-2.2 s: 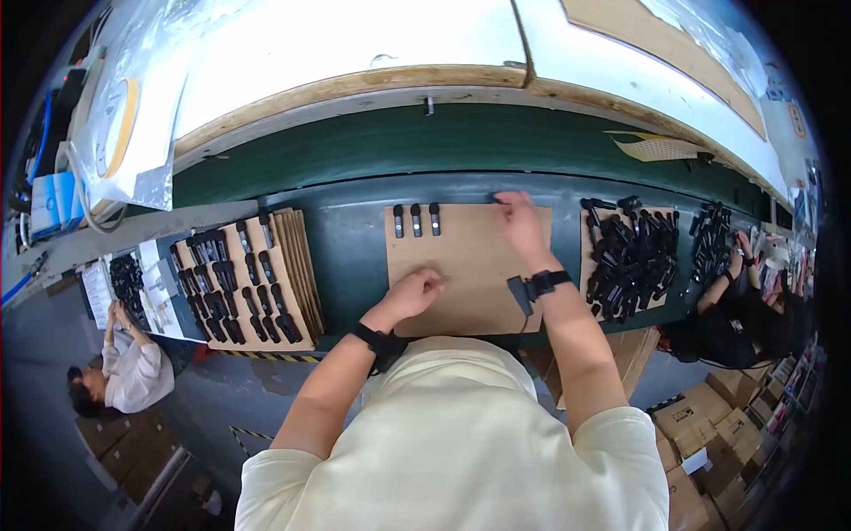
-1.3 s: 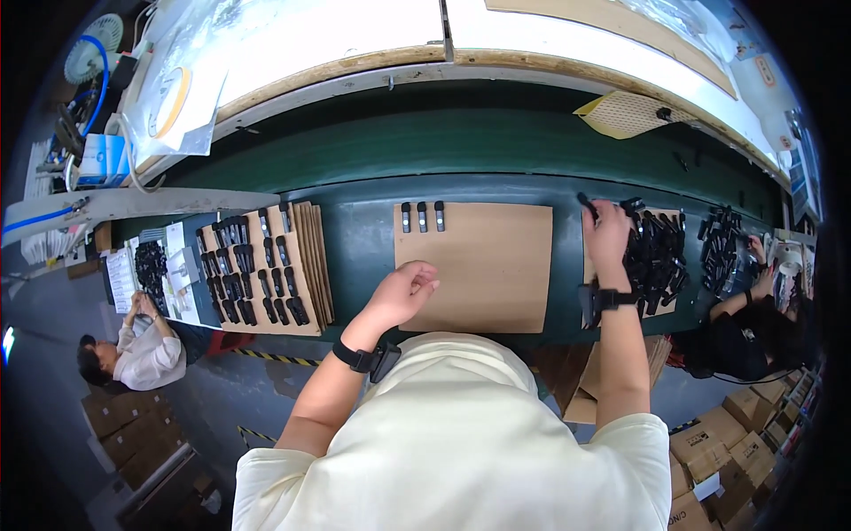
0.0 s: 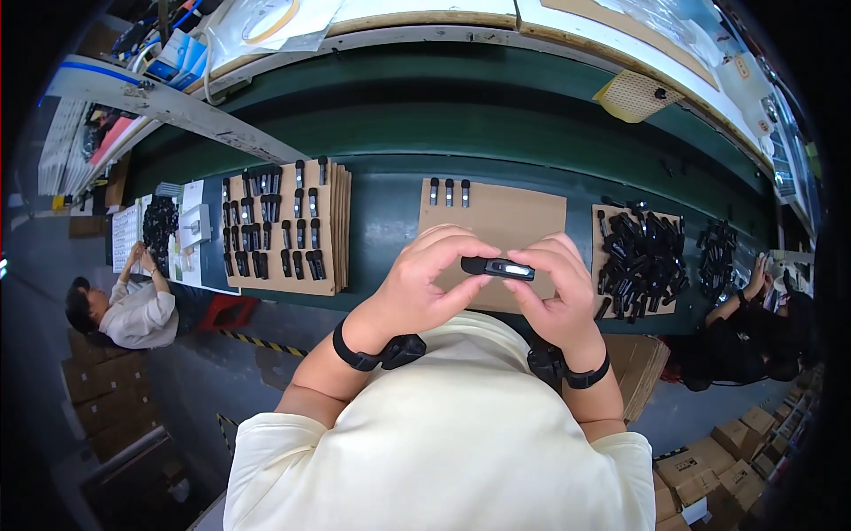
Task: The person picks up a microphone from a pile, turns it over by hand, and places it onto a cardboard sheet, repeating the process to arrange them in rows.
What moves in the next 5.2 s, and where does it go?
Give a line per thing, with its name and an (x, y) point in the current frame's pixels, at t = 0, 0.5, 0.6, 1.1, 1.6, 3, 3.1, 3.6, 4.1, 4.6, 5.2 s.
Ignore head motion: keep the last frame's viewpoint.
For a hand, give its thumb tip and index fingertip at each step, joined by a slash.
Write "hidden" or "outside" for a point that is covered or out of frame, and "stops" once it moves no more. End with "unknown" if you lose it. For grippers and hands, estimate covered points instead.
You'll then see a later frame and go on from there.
small black microphone: (497, 268) (497, 252) (484, 246) (483, 242) (486, 207) (481, 193) stops
small black microphone: (668, 167) (668, 167) (668, 167) (668, 167) hidden hidden hidden (538, 171) (524, 215) (507, 256) (508, 260)
left hand: (482, 279)/(493, 253) (490, 270)/(491, 231) (483, 262)/(492, 232) (486, 242)/(483, 198) (467, 256)/(465, 246) (446, 262)/(444, 258) (440, 263)/(437, 257) (480, 220)/(481, 211) (499, 248)/(503, 222) (491, 269)/(499, 247) (496, 276)/(498, 246)
right hand: (508, 279)/(514, 254) (508, 267)/(515, 249) (504, 264)/(503, 249) (490, 230)/(484, 218) (484, 206)/(486, 199) (611, 174)/(615, 166) (601, 169)/(605, 161) (528, 201)/(532, 187) (518, 249)/(522, 224) (515, 268)/(520, 247) (515, 271)/(520, 250)

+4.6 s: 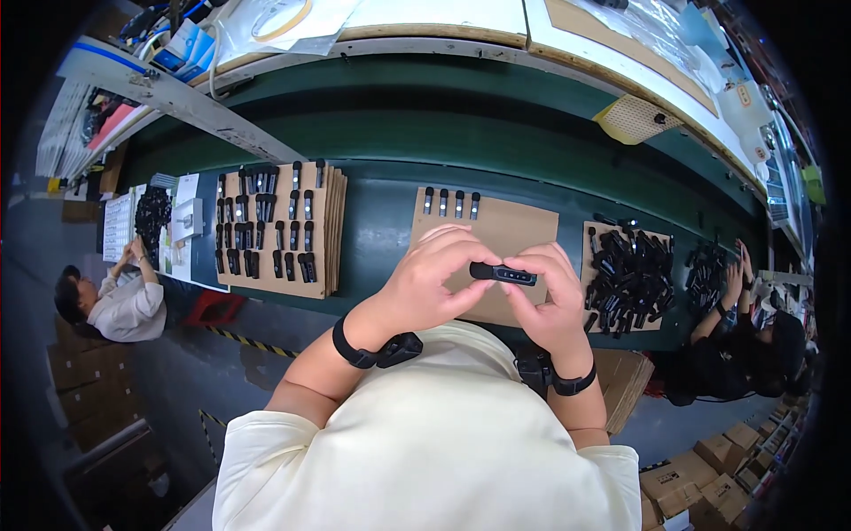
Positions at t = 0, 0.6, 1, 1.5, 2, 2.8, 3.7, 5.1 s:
small black microphone: (503, 273) (504, 277) (500, 267) (480, 256) (495, 216) (491, 207) stops
small black microphone: hidden hidden hidden hidden hidden (527, 175) (498, 208) (485, 250)
left hand: (483, 282)/(493, 261) (488, 289)/(492, 261) (494, 282)/(495, 254) (481, 257)/(487, 261) (445, 257)/(440, 259) (441, 258)/(437, 261) (472, 210)/(474, 190) (480, 266)/(483, 241)
right hand: (507, 282)/(513, 262) (507, 286)/(513, 266) (503, 277)/(513, 261) (492, 260)/(489, 243) (494, 217)/(498, 210) (523, 174)/(527, 167) (507, 215)/(502, 204) (497, 270)/(504, 247)

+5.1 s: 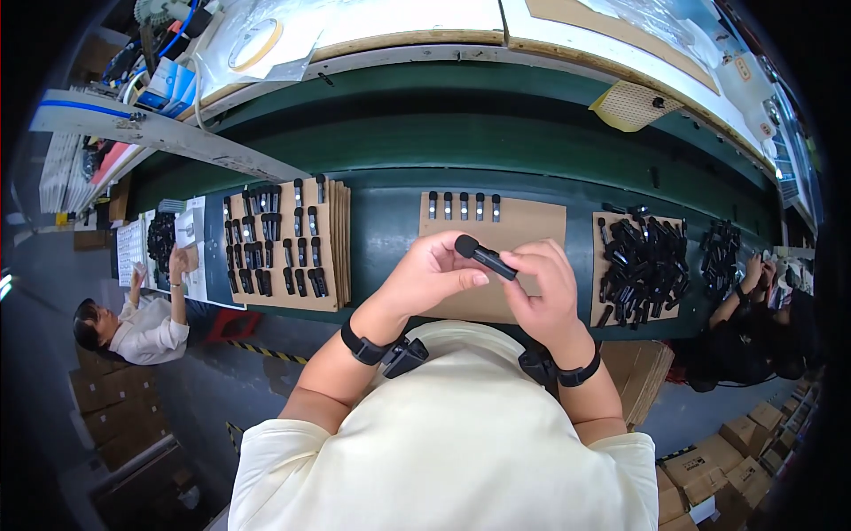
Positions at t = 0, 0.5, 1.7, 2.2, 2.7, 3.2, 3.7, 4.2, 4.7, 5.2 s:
small black microphone: (487, 258) (488, 242) (513, 209) stops
small black microphone: (602, 231) (602, 231) (602, 231) (603, 232) (508, 231) (502, 271) (501, 282) (500, 267) (504, 259) (516, 237)
left hand: (481, 276)/(484, 250) (472, 245)/(489, 242) (448, 261)/(449, 259) (452, 264)/(452, 261) (479, 245)/(479, 222) (487, 284)/(493, 260) (486, 292)/(494, 271) (483, 279)/(482, 255) (483, 268)/(486, 249) (461, 253)/(462, 237)
right hand: (499, 278)/(504, 255) (507, 235)/(503, 211) (537, 210)/(539, 204) (602, 240)/(608, 235) (516, 244)/(517, 229) (507, 286)/(510, 261) (506, 291)/(512, 269) (511, 284)/(513, 259) (510, 275)/(515, 256) (515, 250)/(520, 242)

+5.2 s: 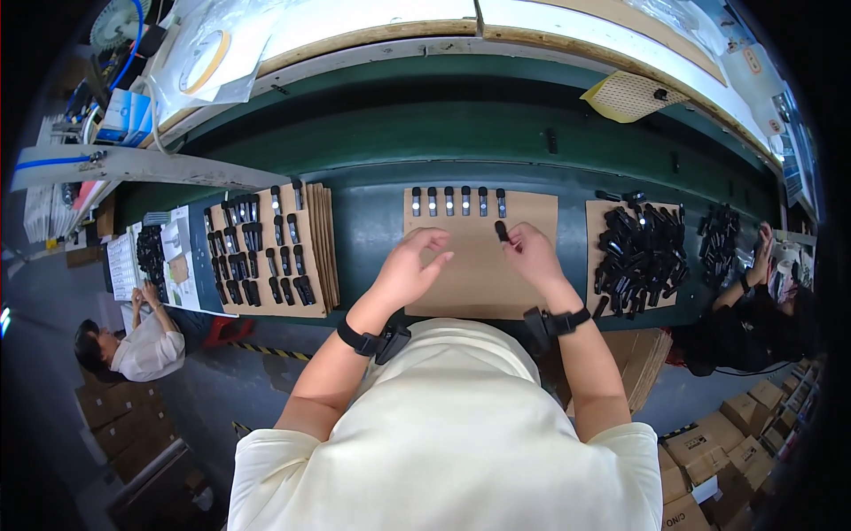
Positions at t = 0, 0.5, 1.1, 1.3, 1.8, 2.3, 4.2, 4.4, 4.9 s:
small black microphone: (504, 236) (519, 203) (527, 205) stops
small black microphone: (552, 141) (552, 141) (515, 96) (511, 103) (466, 149) (473, 325) hidden (419, 203) (419, 203)
left hand: (447, 256)/(447, 239) (434, 254)/(433, 244) (425, 251)/(424, 242) (423, 246)/(422, 238) (463, 227)/(461, 220) (470, 290)/(463, 279) (424, 199)/(419, 191) (432, 164)/(429, 158) (440, 120)/(440, 110)
right hand: (504, 246)/(509, 237) (516, 212)/(526, 213) (523, 148)/(537, 146) (517, 150)/(527, 145) (490, 241)/(486, 219) (491, 292)/(489, 271) (567, 198)/(576, 188) (589, 172)/(599, 161) unknown

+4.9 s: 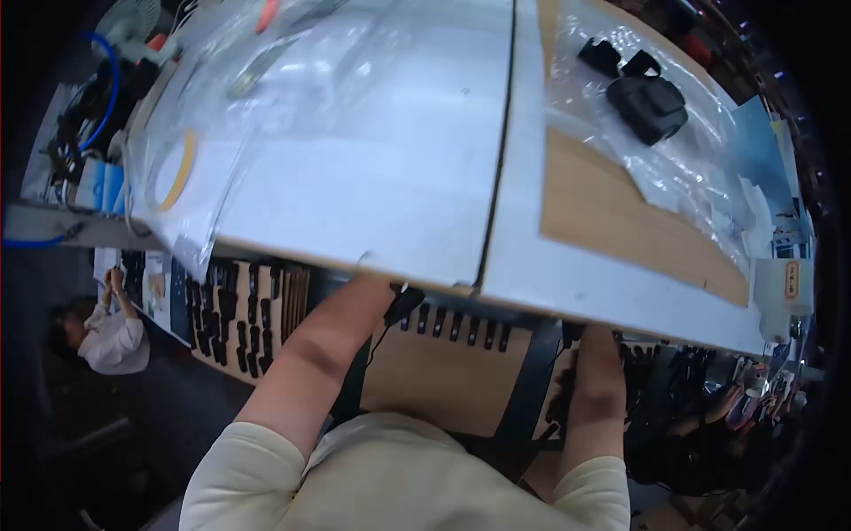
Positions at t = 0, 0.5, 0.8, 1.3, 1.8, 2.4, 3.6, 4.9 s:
small black microphone: hidden hidden hidden (432, 251) (396, 366) (424, 498) outside (521, 342)
small black microphone: hidden hidden hidden (559, 380) (560, 411) hidden hidden hidden
left hand: (437, 227)/(440, 214) (433, 180)/(433, 170) (429, 192)/(428, 184) (432, 252)/(430, 244) (378, 350)/(381, 343) (403, 419)/(412, 406) (408, 475)/(414, 467) (380, 359)/(377, 348)

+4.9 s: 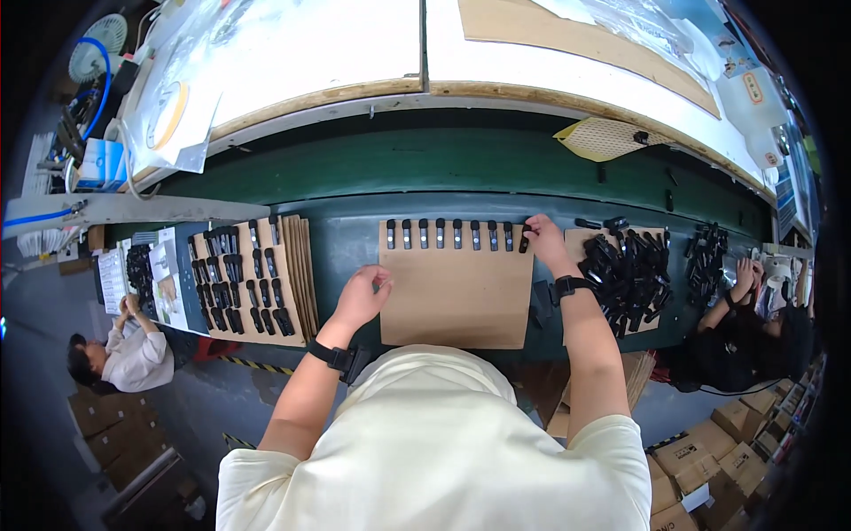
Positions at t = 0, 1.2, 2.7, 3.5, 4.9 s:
small black microphone: (601, 171) hidden (465, 325) (418, 290) (392, 263)
left hand: (390, 284)/(386, 274) (392, 278)/(390, 270) (433, 367)/(427, 346) (405, 312)/(400, 290) (395, 258)/(384, 254)
right hand: (527, 234)/(529, 223) (563, 179)/(569, 171) (458, 362)/(461, 350) (469, 335)/(469, 314) (535, 254)/(536, 243)

